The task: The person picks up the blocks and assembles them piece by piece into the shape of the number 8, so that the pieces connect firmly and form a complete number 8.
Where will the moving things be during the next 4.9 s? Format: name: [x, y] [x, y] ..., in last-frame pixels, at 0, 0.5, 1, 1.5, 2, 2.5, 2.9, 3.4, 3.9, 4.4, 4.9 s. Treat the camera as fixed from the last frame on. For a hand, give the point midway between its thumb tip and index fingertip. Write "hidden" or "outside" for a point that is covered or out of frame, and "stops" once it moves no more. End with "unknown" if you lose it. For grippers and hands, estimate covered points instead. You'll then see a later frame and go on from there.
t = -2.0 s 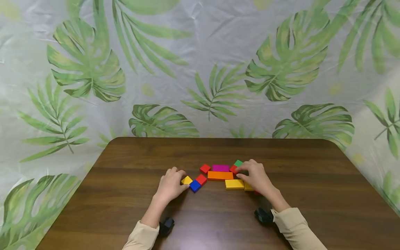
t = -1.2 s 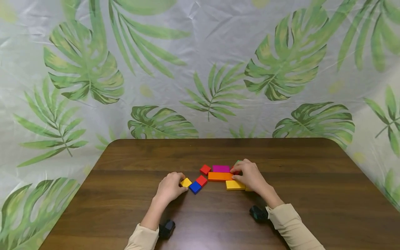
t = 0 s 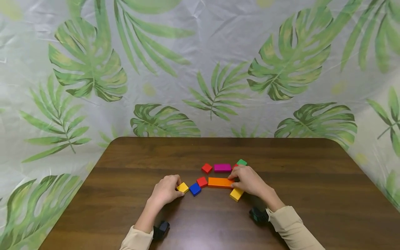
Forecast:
long orange block: [221, 183] [224, 190] [227, 204] [228, 214] [224, 224] [224, 224] [224, 226] stops
yellow square block: [182, 187] [184, 200] [194, 203] [202, 205] [205, 208] [206, 211] stops
left hand: [185, 190] [186, 202] [194, 205] [203, 207] [206, 210] [207, 211] [207, 213] [208, 214] [206, 212] [196, 193] [197, 190]
right hand: [232, 182] [235, 190] [238, 203] [240, 215] [235, 225] [235, 225] [235, 226] [235, 226] [236, 227] stops

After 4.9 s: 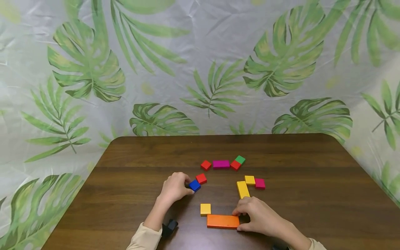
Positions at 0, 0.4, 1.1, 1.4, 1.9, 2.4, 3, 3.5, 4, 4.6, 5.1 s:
blue square block: [195, 185] [196, 187] [200, 192] [202, 193] [203, 193] [205, 196] stops
left hand: [196, 186] [198, 189] [201, 194] [203, 192] [206, 191] [207, 193] [206, 192] [205, 191] [199, 185] [203, 188] [208, 195]

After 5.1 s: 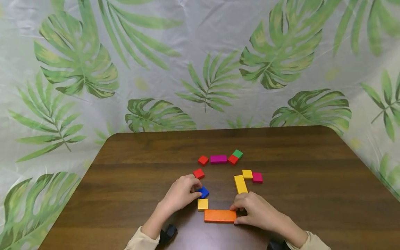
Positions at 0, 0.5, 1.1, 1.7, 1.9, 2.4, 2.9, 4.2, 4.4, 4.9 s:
pink square block: [258, 178] [258, 178] [258, 178] [258, 178] [258, 178] [257, 178] [257, 178] [249, 202] [244, 202] [235, 203]
left hand: [205, 191] [200, 185] [209, 208] stops
right hand: [234, 216] [234, 216] [233, 216] [234, 216] [241, 208] [261, 181] [261, 176] [254, 203] [248, 203] [241, 203]

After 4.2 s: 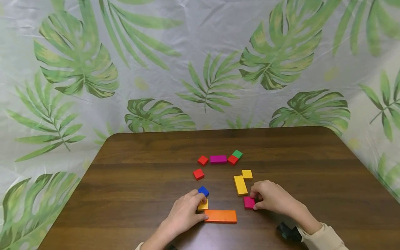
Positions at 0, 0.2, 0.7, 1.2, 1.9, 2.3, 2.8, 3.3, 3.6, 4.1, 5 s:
pink square block: [249, 202] [244, 202] [235, 203] stops
yellow square block: [247, 174] [247, 174] [247, 174] [247, 174] [247, 174] [247, 174] [247, 174] [249, 175] [253, 180] [256, 195] [238, 185]
yellow rectangular block: [241, 185] [241, 185] [241, 185] [241, 185] [241, 185] [241, 185] [241, 185] [241, 185] [241, 185] [241, 185] [232, 178]
right hand: [254, 203] [248, 203] [241, 203] [240, 204] [240, 204] [243, 200] [253, 171] [252, 175] [255, 179] [258, 195] [241, 187]

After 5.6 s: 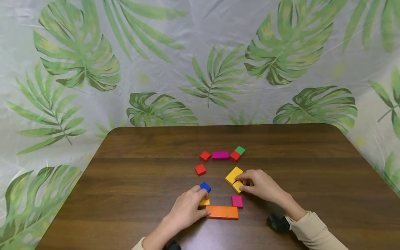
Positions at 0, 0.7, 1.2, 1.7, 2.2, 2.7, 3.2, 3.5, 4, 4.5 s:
yellow rectangular block: [234, 175] [234, 175] [234, 175] [234, 175] [234, 175] [233, 175] [233, 175] [230, 174] [224, 177] [223, 178]
right hand: [240, 184] [238, 187] [237, 186] [237, 186] [236, 186] [239, 179] [239, 169] [237, 171] [229, 176] [229, 175]

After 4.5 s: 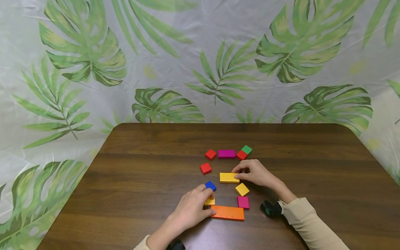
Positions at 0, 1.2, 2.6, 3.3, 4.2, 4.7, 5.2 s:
red square block: [206, 168] [206, 168] [206, 168] [206, 168] [206, 168] [206, 170] [197, 177]
left hand: [217, 205] [217, 205] [218, 207] [217, 206] [203, 175] [209, 169] [200, 176]
right hand: [235, 175] [232, 178] [233, 178] [243, 203] [241, 207] stops

